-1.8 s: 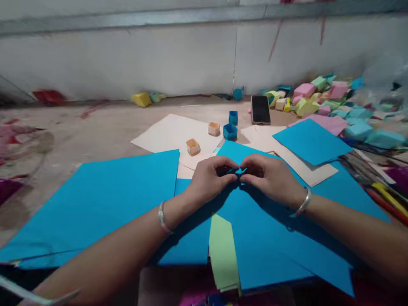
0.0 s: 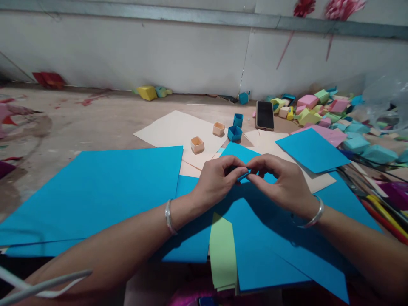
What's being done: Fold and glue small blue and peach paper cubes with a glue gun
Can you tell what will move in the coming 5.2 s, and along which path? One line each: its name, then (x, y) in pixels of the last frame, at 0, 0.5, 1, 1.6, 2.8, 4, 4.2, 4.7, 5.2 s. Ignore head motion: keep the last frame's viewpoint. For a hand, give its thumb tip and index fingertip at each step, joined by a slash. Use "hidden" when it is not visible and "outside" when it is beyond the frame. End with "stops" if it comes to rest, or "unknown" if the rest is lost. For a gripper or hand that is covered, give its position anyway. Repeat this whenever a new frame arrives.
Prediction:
small folded blue paper piece: (245, 175) (243, 175) (244, 170) (245, 165) (244, 155) (246, 166) (244, 165) (247, 169) (249, 175)
scissors with red and yellow handles: (368, 198) (368, 198) (368, 198) (368, 198) (365, 194) (361, 188) (360, 187) (337, 142) (318, 105)
blue paper square: (312, 151) (312, 151) (312, 151) (312, 151) (312, 151) (312, 151) (312, 151) (312, 151) (280, 130)
left hand: (248, 169)/(247, 173) (250, 171)/(243, 173) (249, 159)/(247, 171) (249, 171)/(248, 167) (251, 161)/(245, 158) (254, 171)/(248, 170) (252, 170)/(246, 169) (258, 176)/(250, 173) (254, 180)/(247, 176)
right hand: (250, 175)/(248, 172) (247, 177)/(245, 174) (249, 176)/(249, 169) (247, 171)/(249, 165) (396, 214)/(391, 218) unknown

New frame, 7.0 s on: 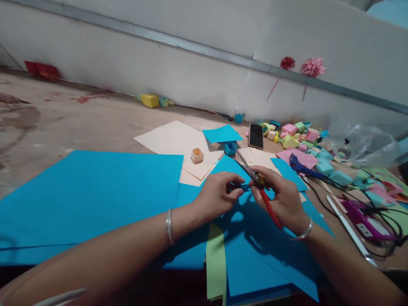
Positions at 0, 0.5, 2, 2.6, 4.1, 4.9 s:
small folded blue paper piece: (242, 186) (244, 187) (241, 178) (233, 170) (230, 168) (229, 169)
scissors with red and yellow handles: (259, 186) (258, 189) (268, 186) (264, 188) (262, 188) (260, 190)
left hand: (241, 191)/(246, 186) (244, 193)/(248, 187) (240, 181)/(239, 179) (236, 170)/(230, 168) (238, 174)/(234, 172) (237, 175)/(234, 173)
right hand: (255, 191)/(251, 169) (254, 192)/(253, 172) (262, 191)/(258, 167) (256, 201)/(246, 184) (249, 200)/(249, 190) (248, 199)/(249, 191)

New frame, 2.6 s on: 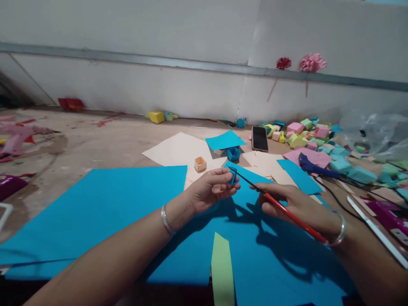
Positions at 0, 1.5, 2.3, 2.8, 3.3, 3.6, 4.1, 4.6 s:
scissors with red and yellow handles: (265, 194) (258, 195) (257, 196) (257, 196) (288, 168) (312, 187) (362, 225) (344, 217)
left hand: (236, 176)/(231, 174) (239, 180)/(236, 178) (239, 181)/(236, 179) (240, 182)/(238, 179) (241, 179)/(235, 178) (242, 180)/(237, 179) stops
right hand: (260, 208)/(250, 190) (254, 207)/(254, 196) (253, 205)/(254, 197) (256, 203)/(257, 195) (278, 173)/(279, 161) unknown

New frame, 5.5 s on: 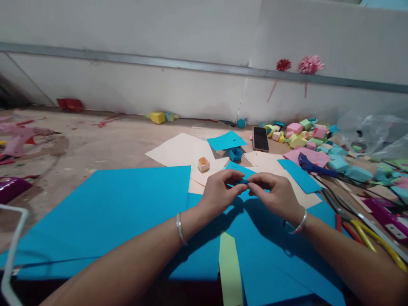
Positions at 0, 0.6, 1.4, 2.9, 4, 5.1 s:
small folded blue paper piece: (245, 183) (248, 179) (249, 182) (247, 185) (252, 193) (246, 199)
left hand: (245, 187)/(245, 178) (241, 185)/(247, 183) (246, 187)/(247, 187) (244, 188)/(246, 190) (253, 196)/(250, 198) (241, 199)/(242, 200)
right hand: (248, 185)/(247, 186) (249, 178)/(249, 178) (254, 184)/(251, 181) (253, 189)/(246, 187) (256, 196)/(264, 206) (248, 202)/(260, 211)

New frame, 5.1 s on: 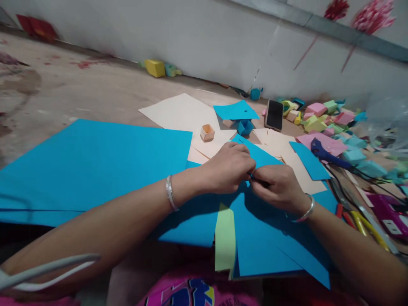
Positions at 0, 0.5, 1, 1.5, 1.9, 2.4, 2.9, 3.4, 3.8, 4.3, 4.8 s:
small folded blue paper piece: (251, 176) (259, 147) (252, 148) (257, 152) (255, 158) (255, 162) (256, 163) (257, 161) (256, 155) (254, 156) (259, 160)
left hand: (244, 175)/(245, 176) (256, 156)/(254, 135) (259, 155)/(255, 156) (259, 154)/(255, 154) (250, 160)/(252, 162) (251, 166)/(253, 164) (250, 167)/(256, 162) (251, 162)/(259, 161) (258, 160)/(256, 155) (253, 159)/(254, 151) (255, 163)/(259, 159)
right hand: (253, 179)/(264, 191) (262, 160)/(264, 176) (256, 160)/(253, 169) (259, 161)/(257, 165) (262, 162)/(258, 157) (263, 163)/(261, 166) (262, 165)/(257, 168) (261, 165)/(258, 163) (258, 169)/(254, 148) (261, 167)/(251, 157) (260, 164)/(258, 160)

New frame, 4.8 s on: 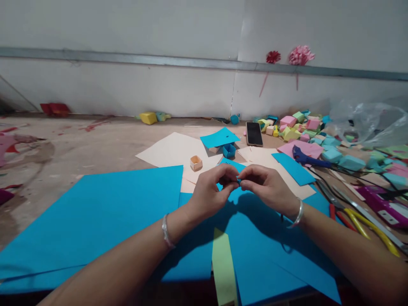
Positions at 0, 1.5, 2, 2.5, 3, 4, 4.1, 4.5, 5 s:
left hand: (237, 184)/(238, 180) (236, 188)/(235, 177) (245, 188)/(243, 184) (241, 185)/(241, 184) (246, 187)/(245, 181) (247, 188)/(244, 182) (247, 187)/(241, 181) (248, 194)/(240, 185) (246, 196)/(241, 185)
right hand: (240, 184)/(239, 180) (238, 182)/(236, 171) (241, 178)/(237, 178) (241, 177)/(244, 172) (242, 175)/(248, 171) (250, 192)/(251, 184) (251, 195)/(253, 187) (252, 195)/(258, 191) (289, 164)/(287, 163)

